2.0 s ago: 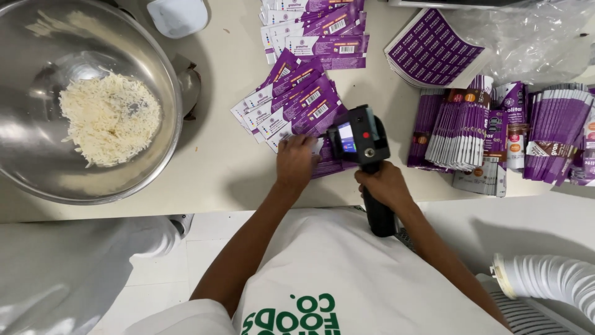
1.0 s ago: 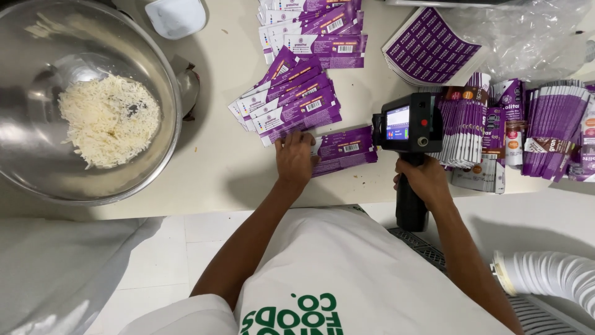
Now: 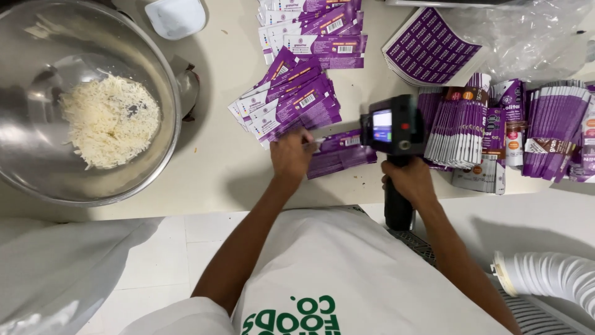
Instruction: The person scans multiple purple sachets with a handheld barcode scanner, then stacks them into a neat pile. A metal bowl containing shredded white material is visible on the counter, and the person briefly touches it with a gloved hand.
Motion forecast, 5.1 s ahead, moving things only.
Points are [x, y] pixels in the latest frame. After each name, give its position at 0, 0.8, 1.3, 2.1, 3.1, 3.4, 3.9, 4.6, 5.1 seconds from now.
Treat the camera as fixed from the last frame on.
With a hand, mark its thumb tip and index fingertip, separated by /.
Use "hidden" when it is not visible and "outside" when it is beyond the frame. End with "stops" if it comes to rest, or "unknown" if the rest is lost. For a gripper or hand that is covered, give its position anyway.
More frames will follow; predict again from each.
black handheld scanner: [397, 143] [401, 142] [367, 153] [367, 153] [381, 148] [382, 148] [403, 147] [414, 151] [423, 146]
purple and white sachet: [330, 142] [303, 106] hidden hidden hidden hidden hidden hidden hidden
purple and white sachet: hidden [315, 122] [299, 114] hidden hidden hidden hidden hidden hidden
purple and white sachet: hidden hidden hidden hidden [329, 146] [308, 120] [309, 121] hidden hidden
purple and white sachet: hidden hidden hidden hidden hidden [330, 149] [331, 144] [301, 93] [301, 93]
left hand: [315, 147]/[310, 145] [293, 129]/[289, 122] [316, 157]/[312, 147] [319, 152]/[310, 144] [312, 151]/[309, 147] [303, 139]/[298, 131] [317, 152]/[311, 144] [326, 141]/[321, 131] [328, 151]/[326, 150]
right hand: [377, 168]/[383, 177] [381, 168]/[386, 177] [356, 176]/[362, 182] [356, 175]/[364, 183] [367, 172]/[375, 181] [367, 173]/[373, 181] [383, 173]/[389, 178] [389, 175]/[399, 176] [401, 172]/[403, 177]

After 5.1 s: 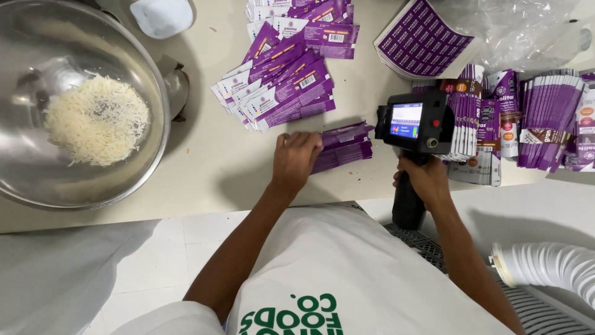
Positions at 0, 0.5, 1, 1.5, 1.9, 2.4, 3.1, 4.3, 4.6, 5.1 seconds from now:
black handheld scanner: [416, 140] [369, 144] [389, 137] [374, 140] [370, 138] [374, 141] [373, 140] [360, 143] [390, 137] [378, 141]
purple and white sachet: [335, 140] [328, 145] [327, 142] [293, 103] [291, 105] hidden hidden hidden hidden hidden
purple and white sachet: hidden hidden hidden [325, 140] [325, 140] [292, 105] hidden hidden hidden hidden
purple and white sachet: hidden hidden hidden hidden hidden [326, 143] [293, 104] hidden hidden hidden
purple and white sachet: hidden hidden hidden hidden hidden hidden hidden [321, 145] [301, 118] [300, 117]
left hand: [320, 148]/[318, 147] [311, 148]/[308, 137] [309, 148]/[306, 139] [308, 139]/[302, 130] [307, 149]/[301, 135] [302, 138]/[298, 128] [301, 133]/[295, 127] [310, 147]/[305, 137] [277, 122]/[269, 112] [310, 153]/[306, 145]
right hand: [394, 166]/[396, 171] [357, 170]/[362, 175] [370, 162]/[379, 165] [360, 165]/[366, 171] [357, 162]/[364, 167] [359, 165]/[366, 171] [358, 166]/[366, 170] [351, 165]/[359, 170] [375, 163]/[378, 170] [367, 167]/[372, 171]

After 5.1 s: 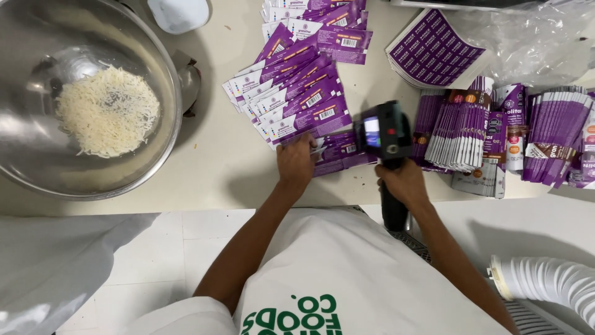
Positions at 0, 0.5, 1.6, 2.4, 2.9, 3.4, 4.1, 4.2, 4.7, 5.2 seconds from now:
black handheld scanner: [387, 147] [366, 154] [366, 152] [363, 153] [411, 147] [412, 147] [428, 145] [427, 145] [394, 154] [392, 154]
purple and white sachet: [333, 146] [307, 114] hidden hidden hidden hidden hidden hidden hidden hidden
purple and white sachet: hidden hidden hidden [328, 151] [312, 111] [296, 111] [296, 111] [296, 111] [296, 111] hidden
purple and white sachet: hidden hidden hidden hidden [339, 161] [341, 158] [329, 145] [336, 152] [341, 151] [342, 143]
left hand: [317, 156]/[314, 148] [318, 153]/[315, 144] [322, 149]/[317, 139] [320, 152]/[316, 144] [288, 130]/[282, 116] [333, 154]/[331, 139] [331, 151]/[325, 157] [350, 164]/[350, 175] [324, 155]/[324, 140] [325, 146]/[325, 138]
right hand: [374, 172]/[379, 177] [357, 175]/[364, 179] [352, 174]/[362, 180] [353, 177]/[361, 182] [386, 171]/[396, 174] [388, 168]/[394, 174] [406, 170]/[408, 174] [405, 170]/[407, 174] [377, 177]/[382, 184] [373, 176]/[379, 182]

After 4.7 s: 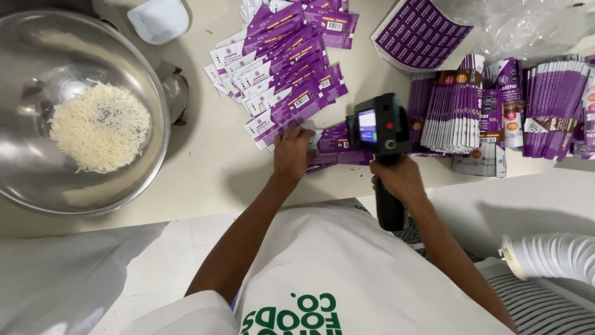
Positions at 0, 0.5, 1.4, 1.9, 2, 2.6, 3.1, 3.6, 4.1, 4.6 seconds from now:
black handheld scanner: [383, 142] [381, 142] [398, 139] [352, 143] [361, 141] [394, 138] [350, 144] [384, 138] [391, 136] [412, 132]
purple and white sachet: [332, 144] [331, 137] [299, 95] hidden hidden hidden hidden hidden hidden hidden
purple and white sachet: hidden hidden [331, 126] [298, 91] [298, 91] hidden hidden hidden hidden hidden
purple and white sachet: hidden hidden hidden hidden hidden [331, 137] [318, 143] [292, 103] stops
purple and white sachet: hidden hidden hidden hidden hidden hidden hidden [327, 151] [327, 135] [321, 142]
left hand: [315, 150]/[314, 135] [314, 141]/[313, 133] [314, 131]/[310, 127] [310, 139]/[307, 128] [309, 138]/[306, 128] [322, 140]/[319, 129] [311, 145]/[307, 134] [289, 125]/[284, 116] [308, 142]/[305, 139] [318, 153]/[318, 142]
right hand: [368, 167]/[374, 174] [365, 167]/[371, 172] [373, 161]/[379, 170] [339, 164]/[346, 171] [346, 164]/[354, 169] [368, 164]/[375, 169] [340, 165]/[350, 171] [368, 162]/[372, 173] [370, 164]/[382, 162] [392, 160]/[395, 161]

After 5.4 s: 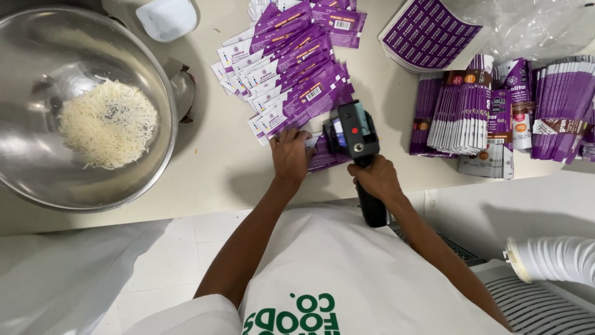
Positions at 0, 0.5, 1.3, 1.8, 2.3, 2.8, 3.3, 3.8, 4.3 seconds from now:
black handheld scanner: [357, 148] [410, 137] [435, 137] [426, 141] [363, 153] [371, 149] [365, 147] [418, 134] [418, 139]
purple and white sachet: hidden [341, 146] [321, 139] [341, 147] [327, 150] [327, 150] [327, 150] hidden hidden
purple and white sachet: hidden hidden hidden hidden hidden hidden [326, 146] [312, 116] [297, 101]
left hand: [312, 149]/[309, 139] [316, 138]/[312, 129] [325, 133]/[318, 128] [333, 137]/[335, 127] [318, 158]/[314, 150] [317, 158]/[313, 151] [320, 148]/[315, 138] [291, 127]/[284, 121] [327, 138]/[327, 135]
right hand: [349, 169]/[359, 174] [386, 163]/[393, 163] [413, 164]/[415, 165] [406, 166]/[407, 170] [357, 177]/[368, 180] [366, 171]/[374, 176] [357, 171]/[364, 178] [399, 161]/[400, 166] [396, 166]/[400, 167]

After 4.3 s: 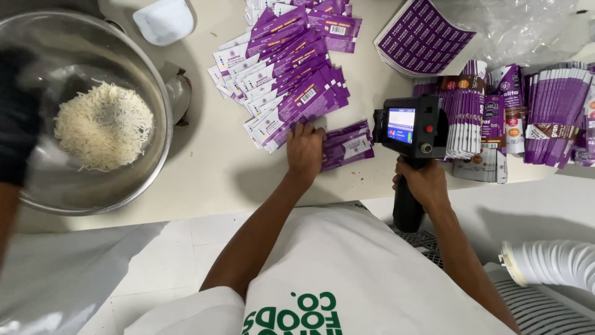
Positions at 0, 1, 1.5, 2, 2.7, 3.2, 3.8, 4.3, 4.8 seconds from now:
black handheld scanner: [411, 143] [360, 149] [387, 143] [393, 139] [395, 138] [403, 136] [353, 147] [388, 139] [380, 141]
purple and white sachet: [337, 151] [325, 148] [299, 106] [295, 106] hidden hidden hidden hidden hidden
purple and white sachet: hidden hidden [328, 142] [326, 137] [303, 113] hidden hidden hidden hidden
purple and white sachet: hidden hidden hidden hidden [331, 146] [312, 109] [310, 102] hidden hidden
purple and white sachet: hidden hidden hidden hidden hidden [325, 142] [325, 142] [302, 106] [292, 108]
left hand: [322, 142]/[321, 139] [315, 148]/[314, 138] [289, 123]/[280, 111] [311, 138]/[306, 139] [315, 151]/[311, 141] [295, 117]/[293, 112] [314, 144]/[312, 135] [285, 118]/[276, 110] [312, 151]/[309, 147]
right hand: [389, 170]/[394, 171] [351, 173]/[358, 178] [371, 168]/[376, 178] [376, 164]/[380, 174] [379, 164]/[382, 171] [383, 165]/[386, 169] [346, 168]/[355, 175] [373, 163]/[377, 172] [368, 164]/[374, 173]

